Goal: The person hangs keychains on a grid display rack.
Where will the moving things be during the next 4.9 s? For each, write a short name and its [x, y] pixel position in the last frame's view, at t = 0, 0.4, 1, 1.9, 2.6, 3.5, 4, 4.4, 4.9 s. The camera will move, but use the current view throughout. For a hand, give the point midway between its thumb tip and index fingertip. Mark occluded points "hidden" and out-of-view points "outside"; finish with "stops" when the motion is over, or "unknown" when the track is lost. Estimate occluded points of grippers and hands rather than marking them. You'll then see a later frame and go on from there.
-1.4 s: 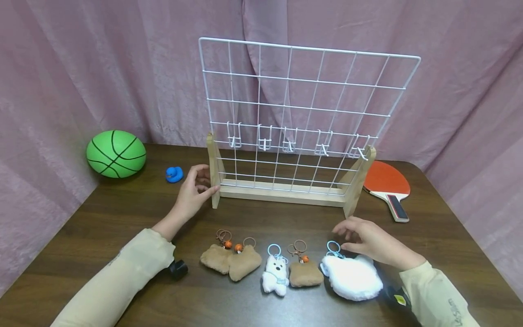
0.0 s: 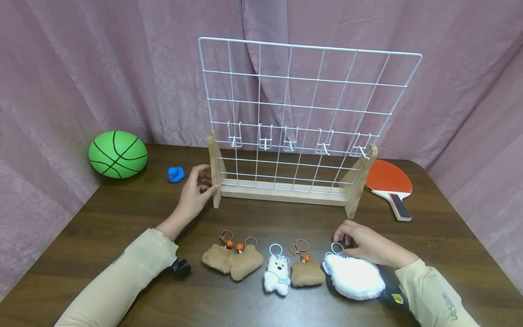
large white plush keychain: [355, 276] [355, 276] [355, 277] [355, 277] [354, 273] [355, 227] [356, 207] [354, 194] [355, 189]
right hand: [335, 247] [336, 247] [339, 247] [345, 240] [352, 235] [365, 200] [369, 179] [371, 168] [368, 160]

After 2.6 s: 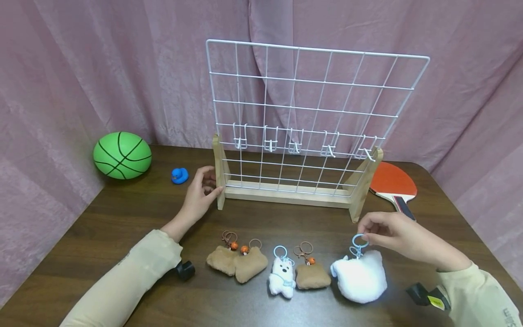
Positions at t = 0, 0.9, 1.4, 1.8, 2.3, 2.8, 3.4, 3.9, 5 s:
large white plush keychain: [360, 276] [362, 229] [362, 209] [360, 196] [361, 191] [355, 187] stops
right hand: [358, 238] [371, 202] [375, 181] [376, 170] [374, 162] [371, 161] [378, 152] [385, 156] [342, 208]

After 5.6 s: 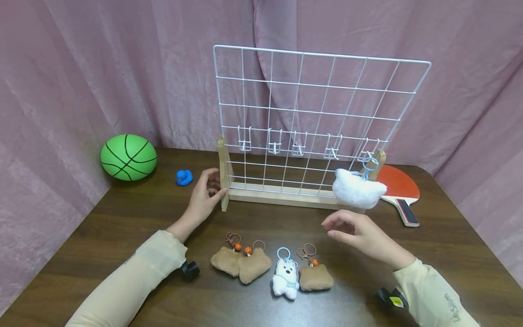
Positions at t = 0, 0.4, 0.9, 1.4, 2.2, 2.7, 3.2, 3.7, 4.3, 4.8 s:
brown plush keychain with orange bead: [316, 277] [316, 277] [316, 277] [316, 276] [316, 277] [316, 277] [316, 276] [316, 263] [323, 248] [324, 225]
right hand: [323, 228] [314, 239] [308, 247] [307, 249] [310, 249] [310, 248] [313, 242] [321, 234] [326, 222] [331, 204]

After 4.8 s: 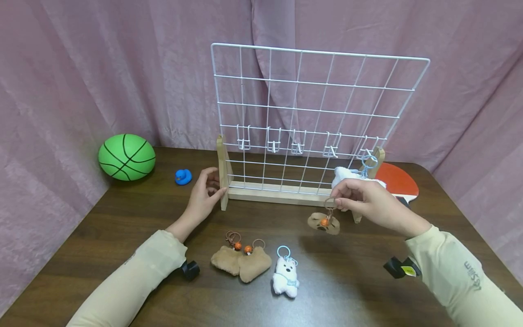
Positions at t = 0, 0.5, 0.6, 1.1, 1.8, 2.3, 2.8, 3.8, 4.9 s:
brown plush keychain with orange bead: [324, 223] [330, 208] [330, 203] [331, 188] [330, 184] [327, 183] stops
right hand: [330, 202] [335, 185] [335, 181] [337, 161] [335, 155] [334, 155] [335, 155] [342, 160] [314, 205]

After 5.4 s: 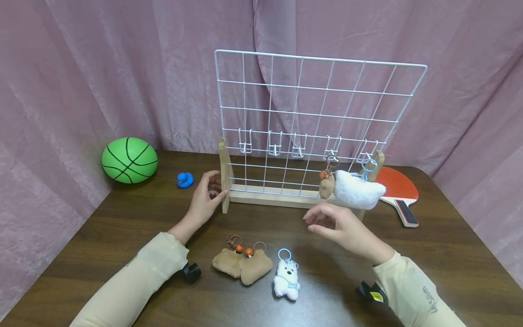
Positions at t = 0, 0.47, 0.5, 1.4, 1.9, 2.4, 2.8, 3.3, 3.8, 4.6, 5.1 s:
small white bear keychain: [287, 280] [287, 280] [287, 280] [287, 280] [286, 279] [286, 280] [286, 280] [286, 279] [286, 278] [288, 268] [291, 254]
right hand: [304, 224] [293, 237] [293, 238] [283, 253] [282, 253] [282, 253] [284, 252] [286, 247] [289, 244] [293, 235] [295, 229]

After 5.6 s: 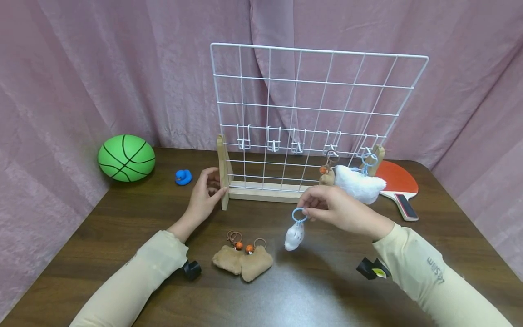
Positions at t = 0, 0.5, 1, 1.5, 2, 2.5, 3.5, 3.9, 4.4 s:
small white bear keychain: [294, 236] [299, 220] [300, 204] [299, 187] [298, 180] [295, 179] [293, 175] stops
right hand: [298, 210] [303, 193] [305, 176] [304, 159] [303, 151] [301, 151] [303, 144] [301, 151] [292, 174]

